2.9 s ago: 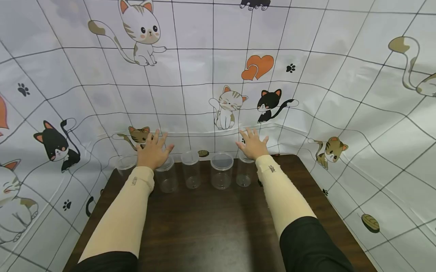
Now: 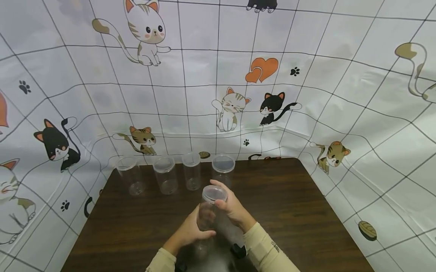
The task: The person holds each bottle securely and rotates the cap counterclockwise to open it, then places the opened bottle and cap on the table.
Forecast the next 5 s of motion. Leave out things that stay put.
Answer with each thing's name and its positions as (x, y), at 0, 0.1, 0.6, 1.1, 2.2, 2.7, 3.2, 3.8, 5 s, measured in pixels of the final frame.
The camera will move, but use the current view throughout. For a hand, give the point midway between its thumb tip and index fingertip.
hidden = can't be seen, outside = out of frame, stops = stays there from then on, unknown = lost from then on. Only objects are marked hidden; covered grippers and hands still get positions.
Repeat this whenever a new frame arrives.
tall narrow clear plastic jar: (208, 216) (206, 214) (204, 213) (201, 215) (203, 216) (198, 214) (202, 218) (197, 215) (197, 215)
small clear round lid: (215, 194) (213, 192) (210, 191) (207, 192) (209, 194) (202, 191) (208, 196) (202, 192) (203, 191)
left hand: (211, 216) (210, 214) (207, 214) (206, 215) (207, 217) (201, 212) (204, 219) (200, 214) (200, 214)

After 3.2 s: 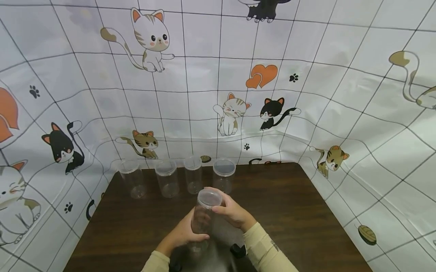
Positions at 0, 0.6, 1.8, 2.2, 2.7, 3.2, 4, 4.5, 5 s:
tall narrow clear plastic jar: (203, 220) (199, 217) (198, 217) (202, 218) (195, 215) (200, 218) (197, 217) (189, 212) (186, 211)
small clear round lid: (210, 198) (203, 194) (205, 193) (208, 196) (200, 191) (206, 196) (220, 183) (254, 187) (264, 198)
left hand: (206, 221) (202, 216) (202, 216) (205, 218) (198, 214) (204, 219) (199, 215) (189, 209) (185, 208)
right hand: (205, 196) (207, 193) (206, 195) (205, 195) (207, 193) (206, 193) (220, 182) (250, 182) (261, 198)

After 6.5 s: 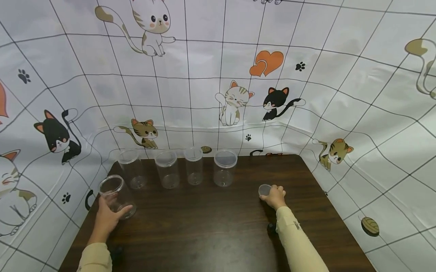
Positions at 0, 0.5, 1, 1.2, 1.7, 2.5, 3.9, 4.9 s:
wide clear plastic jar: (224, 171) (224, 171) (224, 171) (224, 171) (224, 171) (224, 171) (218, 182) (199, 205)
wide clear round lid: (225, 158) (225, 158) (225, 158) (225, 158) (225, 158) (225, 158) (217, 165) (199, 188)
left hand: (120, 199) (114, 211) (146, 220) (162, 214) (201, 199) (217, 176) (214, 176) (197, 199)
right hand: (264, 191) (263, 191) (263, 191) (264, 191) (265, 191) (265, 190) (264, 189) (224, 184)

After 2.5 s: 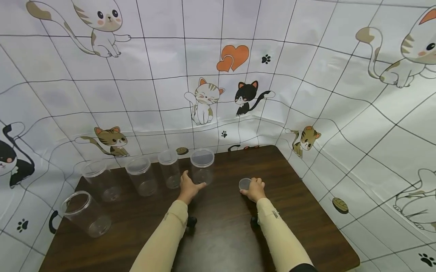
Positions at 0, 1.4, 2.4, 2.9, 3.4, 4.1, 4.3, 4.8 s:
wide clear plastic jar: (202, 170) (194, 182) (176, 208) (180, 208) (180, 207) (179, 211) stops
wide clear round lid: (202, 158) (192, 165) (174, 190) (179, 190) (177, 190) (177, 192) (175, 190) (180, 193)
left hand: (195, 176) (190, 176) (173, 201) (177, 204) stops
right hand: (244, 185) (243, 184) (198, 183) (179, 187) (175, 189) (178, 189) (181, 189) (178, 193)

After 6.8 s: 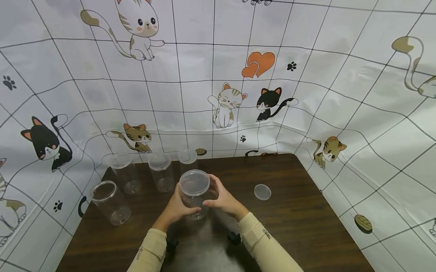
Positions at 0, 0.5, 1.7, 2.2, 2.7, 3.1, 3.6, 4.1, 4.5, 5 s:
right hand: (202, 186) (199, 183) (197, 181) (204, 179) (199, 180) stops

